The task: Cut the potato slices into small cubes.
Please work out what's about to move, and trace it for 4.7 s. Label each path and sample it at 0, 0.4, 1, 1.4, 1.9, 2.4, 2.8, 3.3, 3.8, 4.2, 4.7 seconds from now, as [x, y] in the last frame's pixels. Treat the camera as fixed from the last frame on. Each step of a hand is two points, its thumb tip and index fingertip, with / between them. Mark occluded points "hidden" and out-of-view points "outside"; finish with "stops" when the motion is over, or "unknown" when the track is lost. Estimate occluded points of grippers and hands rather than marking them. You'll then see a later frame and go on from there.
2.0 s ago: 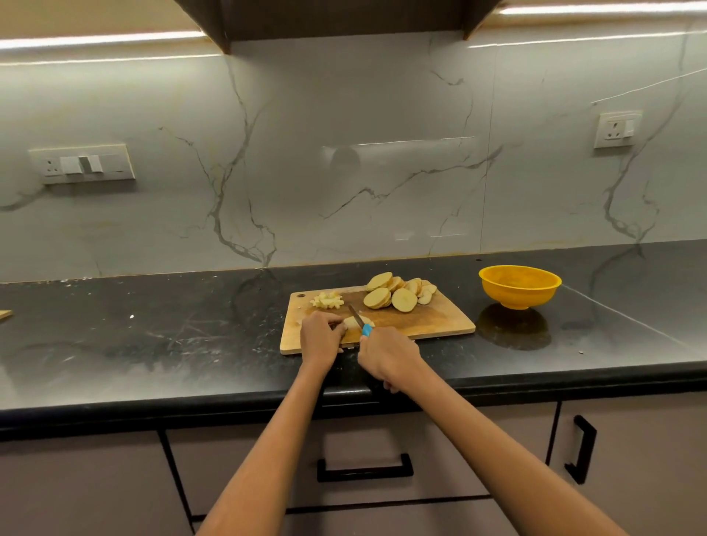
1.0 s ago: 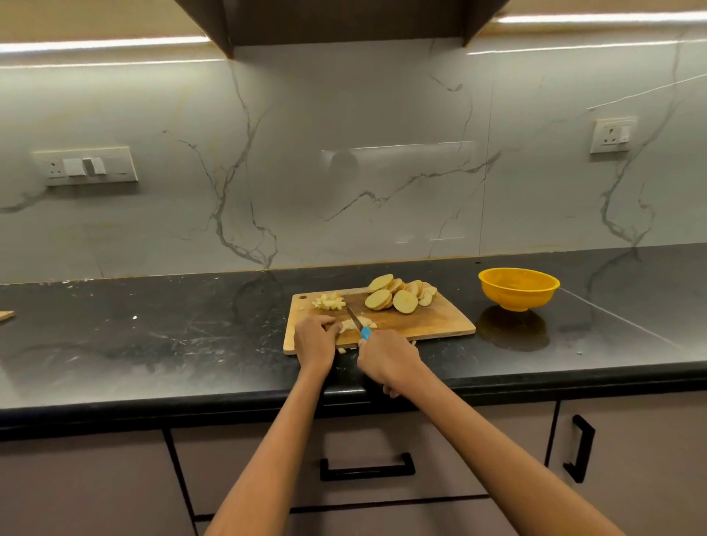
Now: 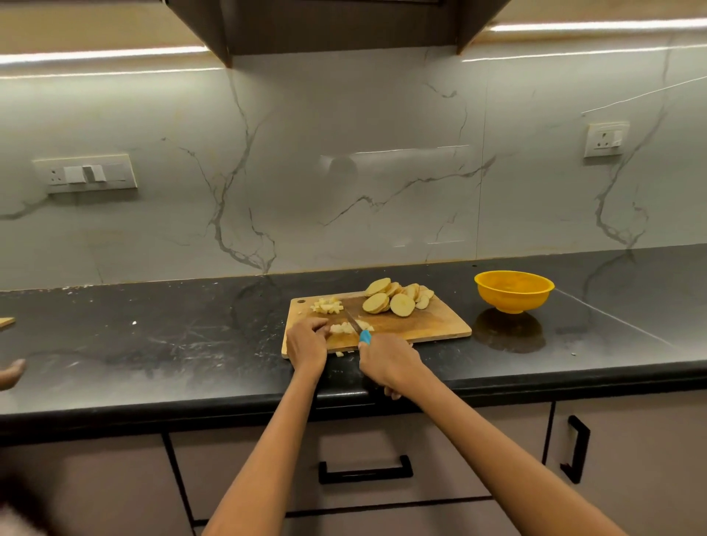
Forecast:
knife with blue handle: [362, 333] [351, 336] [363, 344] [368, 335] [370, 308] [366, 302] [378, 275] [381, 262] [394, 257] [398, 252] [399, 252]
bunch of cut potato strips: [349, 327] [353, 327] [354, 327] [349, 325] [335, 317] [339, 313] [343, 311] [346, 309] [346, 307] hidden hidden
left hand: [327, 326]/[326, 319] [332, 327]/[332, 321] [335, 324]/[334, 320] [348, 331]/[337, 319] [324, 315]/[323, 305] [344, 317]/[323, 306] [337, 305]/[327, 305] [345, 302]/[345, 299] [341, 292]/[347, 284] [384, 300]/[375, 285] [392, 301]/[375, 276]
right hand: [361, 342]/[374, 357] [347, 346]/[359, 354] [362, 354]/[378, 360] [364, 353]/[373, 370] [372, 313]/[383, 318] [370, 302]/[382, 307] [381, 278]/[389, 281] [386, 265]/[393, 271] [396, 261]/[401, 270] stops

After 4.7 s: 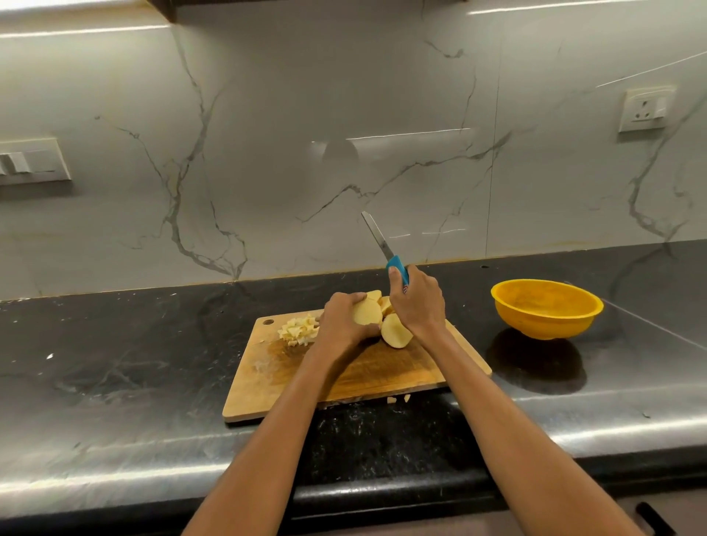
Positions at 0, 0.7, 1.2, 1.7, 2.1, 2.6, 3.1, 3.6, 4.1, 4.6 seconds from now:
knife with blue handle: [392, 259] [403, 275] [374, 344] [395, 336] [433, 287] [414, 277] [432, 294] [385, 333] [379, 376] [360, 366]
stack of potato slices: [367, 314] [350, 343] [343, 369] [346, 358] [396, 315] [389, 301] [364, 311] [346, 366] stops
single potato slice: hidden hidden hidden hidden hidden [396, 305] [408, 322] stops
left hand: [384, 324]/[361, 289] [344, 328]/[347, 310] [349, 370]/[341, 339] [365, 372]/[344, 327] [404, 334]/[396, 303] [387, 304]/[386, 290] [378, 324]/[348, 300] [365, 368]/[337, 341] [355, 371]/[337, 348] [355, 372]/[339, 351]
right hand: [393, 266]/[398, 277] [396, 284]/[405, 296] [378, 336]/[378, 374] [395, 334]/[397, 369] [417, 294]/[421, 314] [396, 292]/[403, 298] [421, 306]/[433, 312] [383, 329]/[391, 364] [379, 374]/[396, 417] [358, 381]/[375, 389]

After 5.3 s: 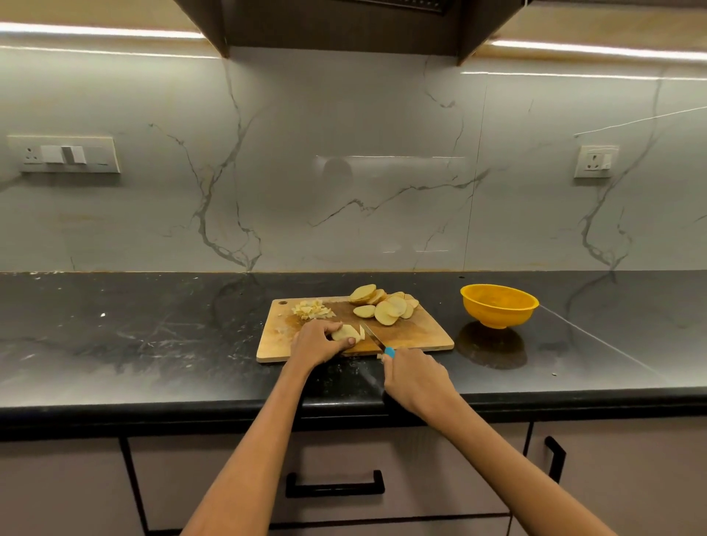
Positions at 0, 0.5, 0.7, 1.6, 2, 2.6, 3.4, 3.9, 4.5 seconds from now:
knife with blue handle: [387, 348] [366, 339] [356, 332] [365, 340] [357, 335] [381, 364] [351, 336] [373, 366] [357, 344]
left hand: [353, 337]/[340, 322] [351, 340]/[339, 323] [351, 340]/[340, 325] [345, 339]/[337, 325] [344, 341]/[337, 326] [345, 340]/[337, 325] [336, 338]/[333, 328] stops
right hand: [383, 354]/[393, 367] [364, 347]/[375, 365] [355, 343]/[366, 353] [366, 346]/[374, 370] [357, 348]/[367, 358] [378, 372]/[390, 380] [354, 347]/[364, 363] [370, 374]/[382, 381] [352, 349]/[367, 368]

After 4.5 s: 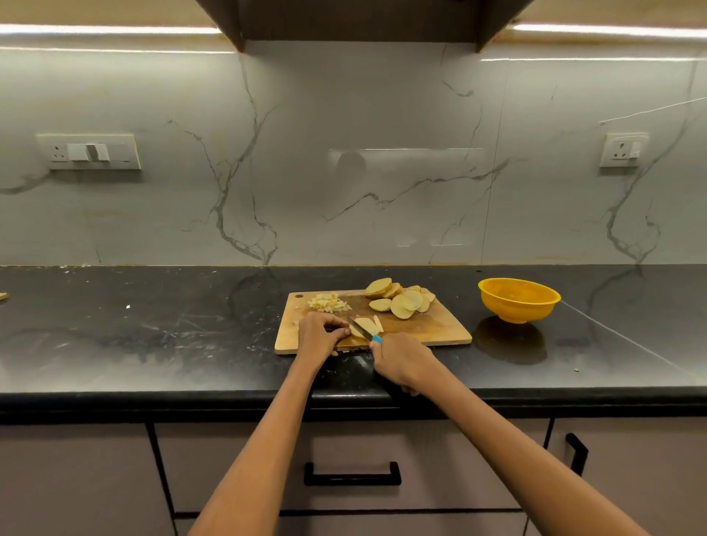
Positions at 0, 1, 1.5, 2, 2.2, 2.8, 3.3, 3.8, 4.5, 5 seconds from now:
knife with blue handle: [373, 337] [390, 349] [396, 331] [409, 327] [412, 337] [404, 332] [404, 326] [396, 333] [390, 343] [389, 333]
left hand: [348, 329]/[346, 322] [349, 329]/[347, 325] [341, 333]/[362, 305] [347, 332]/[371, 318] [357, 335]/[364, 316] [368, 333]/[360, 334] [372, 330]/[364, 326] [373, 327]/[366, 314] stops
right hand: [368, 342]/[383, 361] [386, 354]/[400, 363] [395, 333]/[407, 343] [407, 329]/[418, 347] [407, 338]/[422, 357] [401, 336]/[415, 360] [401, 329]/[412, 340] [399, 336]/[404, 342] [393, 356]/[396, 331] [389, 344]/[395, 343]

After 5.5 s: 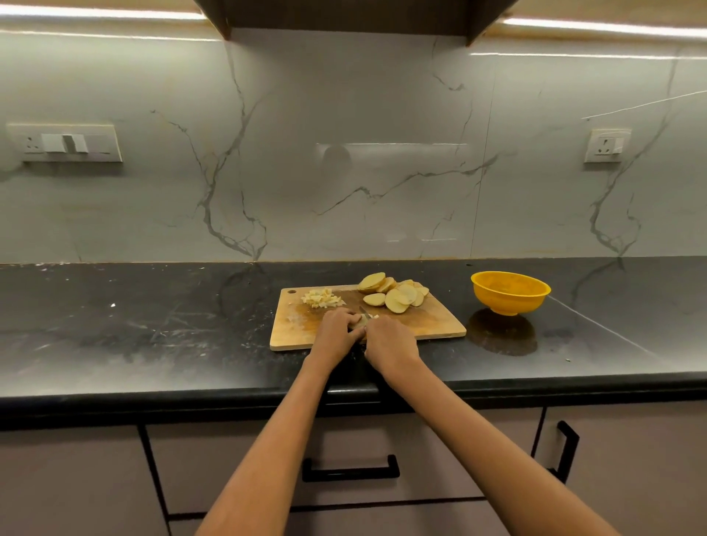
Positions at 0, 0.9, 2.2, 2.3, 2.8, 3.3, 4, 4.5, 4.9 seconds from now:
knife with blue handle: [368, 320] [377, 327] [373, 328] [374, 328] [374, 341] [373, 329] [364, 328] [376, 349] [370, 331]
left hand: [365, 324]/[359, 315] [361, 321]/[352, 310] [356, 323]/[348, 312] [357, 324]/[349, 312] [358, 325]/[351, 314] [350, 324]/[344, 311] [352, 325]/[348, 315] [354, 324]/[349, 314] [343, 323]/[340, 312]
right hand: [375, 333]/[372, 333] [380, 336]/[385, 334] [376, 337]/[380, 337] [376, 340]/[380, 337] [380, 360]/[378, 338] [372, 335]/[378, 335] [369, 342]/[370, 335] [385, 370]/[383, 334] [370, 337]/[376, 337]

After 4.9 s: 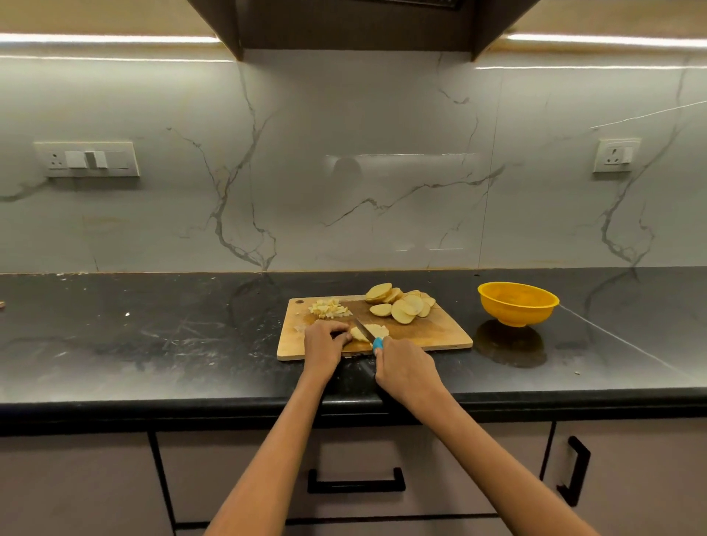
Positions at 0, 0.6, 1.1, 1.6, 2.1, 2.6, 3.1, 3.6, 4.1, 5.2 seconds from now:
knife with blue handle: [376, 341] [368, 342] [381, 331] [383, 331] [393, 339] [382, 331] [365, 309] [355, 321] [368, 321] [380, 276]
stack of potato slices: [369, 332] [372, 331] [361, 333] [364, 333] [369, 332] [353, 327] [344, 323] [337, 316] [338, 319] [343, 315]
left hand: [349, 333]/[346, 322] [356, 335]/[350, 328] [341, 331]/[342, 318] [344, 333]/[339, 319] [380, 341]/[350, 316] [351, 326]/[340, 311] [360, 330]/[347, 327] [326, 302]/[321, 299] [312, 318]/[311, 329] [358, 322]/[334, 294]
right hand: [375, 348]/[381, 348] [374, 353]/[376, 348] [378, 337]/[385, 336] [383, 335]/[387, 333] [394, 352]/[395, 353] [383, 344]/[384, 342] [366, 316]/[369, 318] [358, 332]/[358, 330] [369, 326]/[371, 330] [380, 280]/[382, 274]

